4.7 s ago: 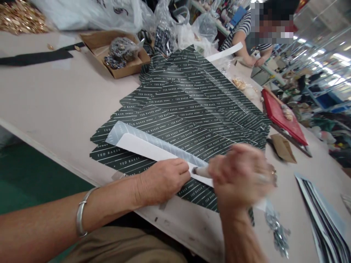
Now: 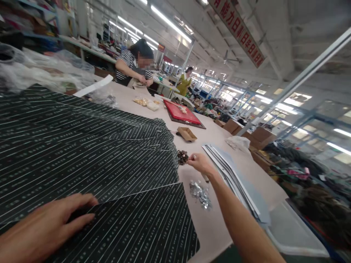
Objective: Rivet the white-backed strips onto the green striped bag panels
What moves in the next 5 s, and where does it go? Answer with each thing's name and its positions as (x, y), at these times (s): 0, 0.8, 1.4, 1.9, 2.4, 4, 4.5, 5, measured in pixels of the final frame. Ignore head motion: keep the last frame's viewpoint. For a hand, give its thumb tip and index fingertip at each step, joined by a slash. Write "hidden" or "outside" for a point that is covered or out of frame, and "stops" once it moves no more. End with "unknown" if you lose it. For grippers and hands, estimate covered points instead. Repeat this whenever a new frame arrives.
white-handled hand tool: (203, 172) (135, 239) (135, 246) (133, 246) outside hidden hidden (179, 243)
green striped panel with white strip: (104, 230) outside outside outside outside hidden hidden outside
small silver washer: hidden hidden hidden hidden hidden hidden (205, 205) (160, 221)
left hand: (89, 211)/(93, 208) (90, 247)/(89, 251) (91, 261)/(94, 258) outside outside unknown
right hand: (185, 160)/(188, 162) (101, 246)/(106, 250) (104, 250)/(103, 253) (106, 252)/(101, 259) (109, 261)/outside (210, 211)/(205, 211) (208, 211)/(206, 214) (158, 217)/(165, 230)

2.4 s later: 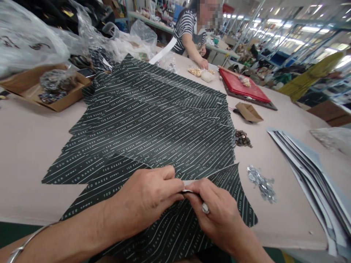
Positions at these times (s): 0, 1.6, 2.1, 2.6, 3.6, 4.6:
white-handled hand tool: (206, 210) hidden hidden (252, 213) (189, 189) (193, 166)
green striped panel with white strip: (162, 223) hidden hidden (147, 190) stops
small silver washer: hidden hidden (267, 193) (226, 185) (166, 171) (166, 174)
right hand: (190, 193)/(184, 194) (272, 202)/(264, 198) (271, 200)/(265, 202) (227, 181)/(229, 194) (167, 172)/(169, 176) (210, 139)/(205, 141)

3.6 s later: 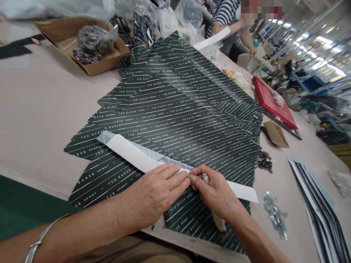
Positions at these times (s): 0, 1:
white-handled hand tool: (214, 205) (221, 179)
right hand: (190, 176)/(190, 181) (250, 157)/(246, 158)

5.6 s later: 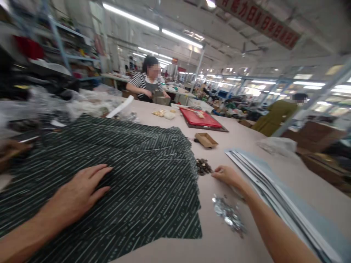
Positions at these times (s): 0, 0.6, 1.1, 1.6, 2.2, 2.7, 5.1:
white-handled hand tool: (233, 187) (218, 171) (223, 182) (231, 203) (159, 233) (158, 238) (230, 233)
green striped panel with white strip: (104, 205) (111, 206) (110, 231) outside outside outside outside
left hand: (104, 182)/(109, 169) (107, 173)/(114, 159) (104, 192)/(110, 193) (102, 229)/(108, 219) (120, 253)/(123, 254) (120, 262)/(125, 261) (100, 255)/(127, 241)
right hand: (212, 174)/(214, 174) (211, 172)/(215, 178) (212, 172)/(213, 177) (203, 188)/(208, 190) (135, 243)/(135, 247) (133, 249)/(133, 254) (204, 208)/(208, 212)

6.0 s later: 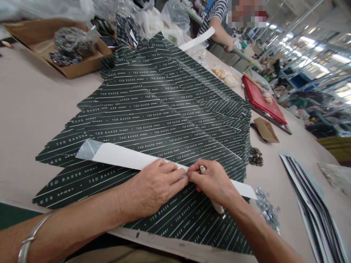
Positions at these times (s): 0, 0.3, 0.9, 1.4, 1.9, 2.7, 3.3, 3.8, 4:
white-handled hand tool: (212, 192) (213, 195) (215, 196) (214, 196) (229, 191) (215, 172) (219, 172) (219, 179) (217, 178)
right hand: (192, 176)/(189, 176) (192, 175)/(189, 178) (193, 175)/(191, 180) (192, 175)/(191, 181) (218, 162)/(215, 165) (237, 150)/(231, 155) (239, 154)/(230, 158) (223, 167)/(209, 171) (213, 164)/(202, 167)

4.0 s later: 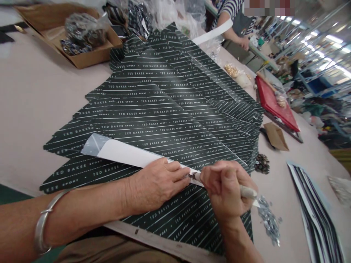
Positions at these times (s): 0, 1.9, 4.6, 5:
white-handled hand tool: (224, 186) (217, 180) (268, 176) (263, 173)
green striped panel with white strip: (162, 190) (173, 183) outside outside
left hand: (181, 186)/(188, 180) (178, 182)/(179, 183) (191, 131)/(197, 123) (186, 130)/(197, 121)
right hand: (221, 170)/(208, 172) (210, 156)/(196, 164) (266, 174)/(261, 169) (257, 168)/(253, 168)

